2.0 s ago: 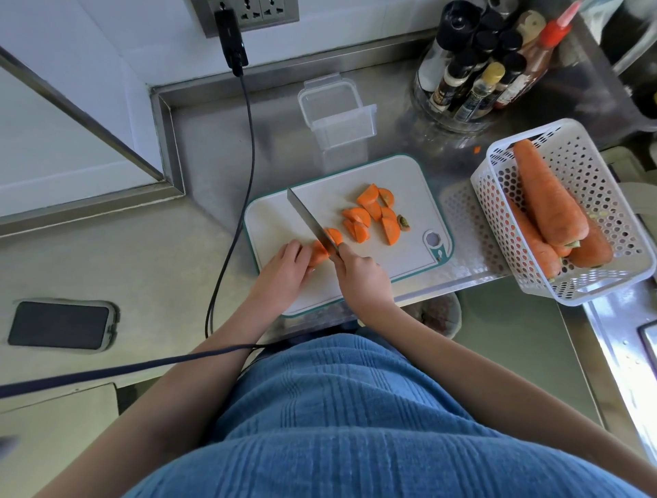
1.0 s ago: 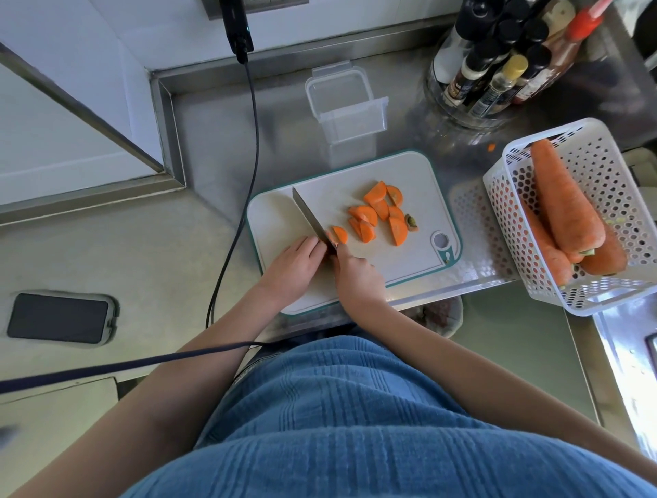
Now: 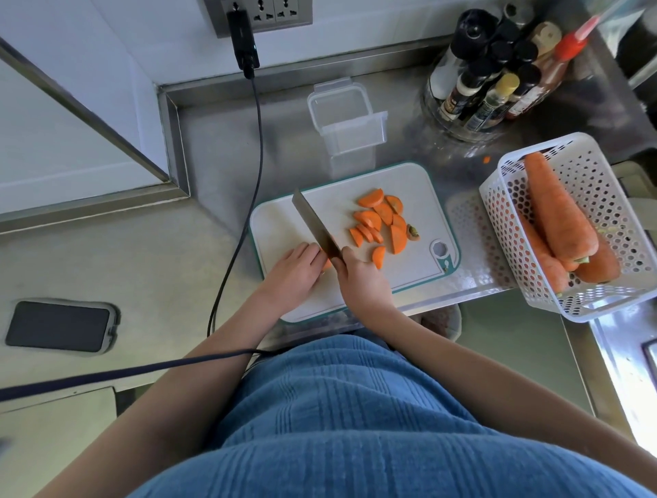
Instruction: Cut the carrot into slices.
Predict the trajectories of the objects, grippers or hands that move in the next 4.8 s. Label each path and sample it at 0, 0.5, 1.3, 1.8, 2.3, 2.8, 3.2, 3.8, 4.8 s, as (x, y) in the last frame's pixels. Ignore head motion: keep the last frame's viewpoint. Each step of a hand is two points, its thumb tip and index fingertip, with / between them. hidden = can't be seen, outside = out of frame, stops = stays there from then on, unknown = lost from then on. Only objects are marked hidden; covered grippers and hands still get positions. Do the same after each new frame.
left hand: (316, 272)/(316, 266) (318, 267)/(315, 266) (316, 269)/(313, 266) (316, 269)/(312, 266) (315, 269)/(312, 266) (300, 274)/(309, 268) (306, 284)/(308, 273) stops
right hand: (334, 257)/(343, 265) (333, 262)/(341, 265) (351, 260)/(350, 248) (340, 263)/(341, 254) (335, 266)/(340, 260) (335, 268)/(337, 261) (352, 260)/(350, 244) (331, 267)/(340, 266) (354, 263)/(357, 253)

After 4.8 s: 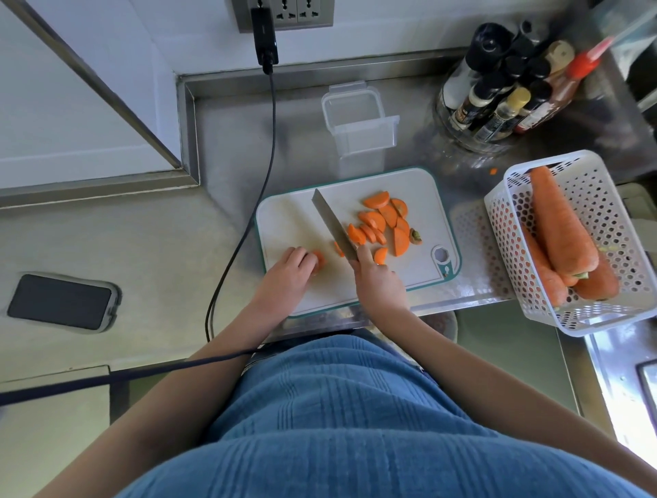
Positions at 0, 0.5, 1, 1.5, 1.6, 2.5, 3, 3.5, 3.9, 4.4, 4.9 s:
kitchen knife: (336, 226) (317, 233) (313, 235) (340, 237) (336, 235) (315, 239) (313, 235) (313, 239) (312, 232) (310, 238) (321, 231)
right hand: (356, 261)/(359, 252) (336, 267)/(344, 257) (347, 277)/(342, 259) (364, 275)/(364, 268) (357, 271)/(360, 263) (344, 278)/(343, 267) (333, 270)/(341, 266) (347, 280)/(343, 266) (333, 265)/(342, 259) (341, 276)/(340, 264) (346, 268)/(346, 251)

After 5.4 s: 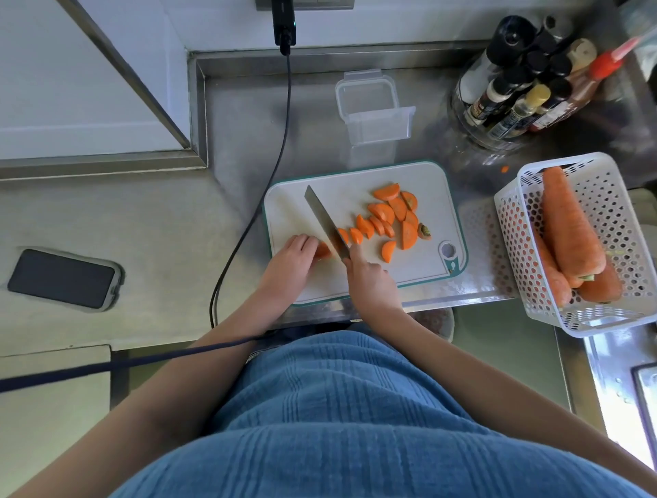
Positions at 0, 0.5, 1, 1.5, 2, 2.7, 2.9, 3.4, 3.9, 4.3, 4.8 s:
kitchen knife: (327, 223) (318, 225) (324, 228) (325, 227) (323, 228) (328, 226) (326, 227) (324, 226) (341, 227) (327, 223) (322, 224)
left hand: (305, 265)/(311, 252) (308, 267)/(311, 255) (307, 268)/(311, 256) (311, 261)/(316, 253) (305, 266)/(315, 255) (308, 262)/(313, 255) (309, 258)/(313, 254) (311, 257)/(314, 252) stops
right hand: (347, 260)/(352, 250) (341, 262)/(345, 254) (353, 269)/(350, 254) (343, 261)/(352, 257) (354, 272)/(351, 256) (343, 262)/(350, 256) (342, 264)/(349, 252) (343, 264)/(349, 253) (358, 263)/(363, 256) (345, 261)/(351, 258) (340, 259)/(346, 257)

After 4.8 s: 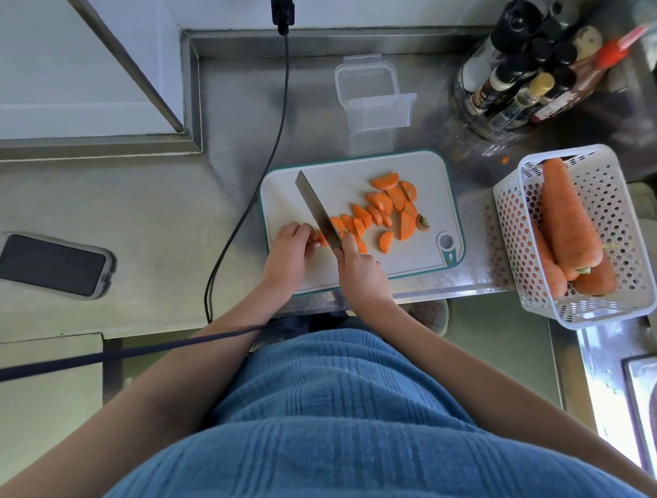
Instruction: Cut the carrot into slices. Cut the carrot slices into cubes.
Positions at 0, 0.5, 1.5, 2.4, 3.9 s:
kitchen knife: (319, 213) (315, 216) (343, 217) (334, 218) (374, 260)
halved carrot piece: (319, 238) (318, 238) (337, 242) (335, 243) hidden
bunch of small carrot slices: (356, 220) (356, 220) (356, 220) (356, 220) (375, 229)
left hand: (309, 242)/(309, 241) (309, 244)/(309, 241) (316, 269)/(332, 246) (318, 270)/(331, 250) (377, 246)/(384, 237)
right hand: (337, 249)/(343, 247) (348, 262)/(342, 244) (357, 254)/(364, 256) (351, 252)/(358, 251) (397, 282)/(400, 254)

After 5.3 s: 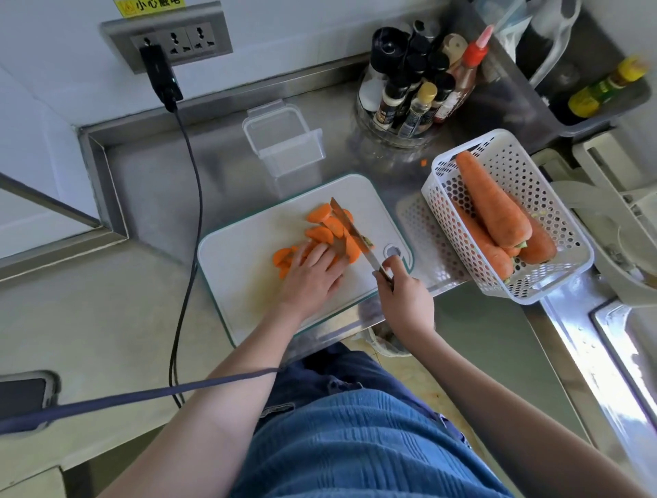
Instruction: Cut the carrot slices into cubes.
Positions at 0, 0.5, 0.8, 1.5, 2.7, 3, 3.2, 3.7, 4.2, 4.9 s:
kitchen knife: (359, 238) (358, 235) (378, 231) (394, 239) (403, 235) (379, 233) (372, 235) (370, 235) (374, 234) (386, 240)
bunch of small carrot slices: (294, 258) (237, 239) (240, 251) stops
stacked half-moon carrot slices: hidden (353, 252) (353, 252) (353, 252) (350, 245) (311, 266) (311, 272) (315, 273) (310, 281) (329, 285)
left hand: (336, 274)/(341, 258) (270, 250)/(271, 245) (330, 251)/(340, 217) (342, 209)/(345, 205) (342, 263)/(345, 247) (318, 277)/(312, 260) (314, 283)/(309, 263) (325, 279)/(305, 266) (312, 280)/(298, 276) (306, 299)/(313, 272)
right hand: (377, 270)/(385, 271) (375, 269)/(383, 271) (389, 270)/(393, 272) (399, 276)/(405, 280) (409, 271)/(414, 271) (390, 270)/(394, 269) (383, 272)/(388, 269) (381, 271)/(387, 269) (383, 271)/(389, 269) (395, 275)/(399, 276)

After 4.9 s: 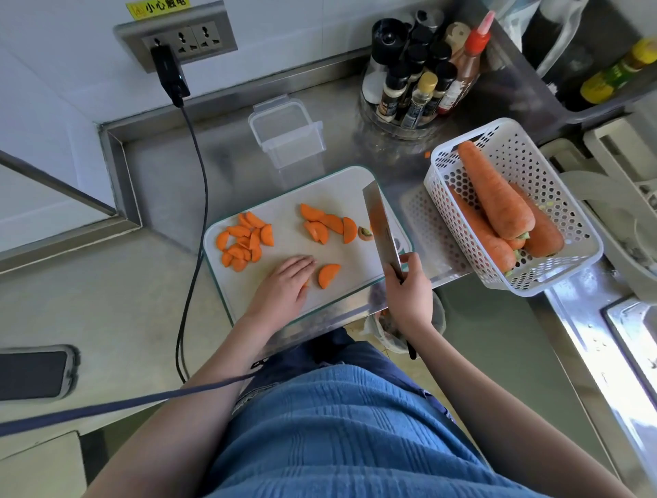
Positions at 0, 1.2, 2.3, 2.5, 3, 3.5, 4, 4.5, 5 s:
kitchen knife: (383, 230) (374, 232) (381, 231) (355, 234) (346, 244) (320, 255) (317, 250) (305, 245) (300, 244)
stacked half-moon carrot slices: (327, 274) (306, 279) (306, 277) (306, 277) (306, 282) (305, 278) (304, 276) stops
half-moon carrot slice: (349, 230) (349, 230) (288, 249) (300, 270) stops
left hand: (305, 287)/(312, 262) (324, 293)/(311, 249) (291, 253)/(289, 244) (299, 275)/(291, 267) (303, 277)/(294, 264) (300, 293)/(290, 265) (306, 288)/(295, 260) (281, 294)/(297, 281) (284, 295)/(298, 284)
right hand: (391, 265)/(395, 267) (383, 266)/(390, 266) (386, 267)/(391, 271) (364, 273)/(368, 275) (355, 283)/(359, 286) (331, 291)/(333, 296) (327, 288)/(329, 295) (313, 283)/(315, 290) (312, 286)/(310, 287)

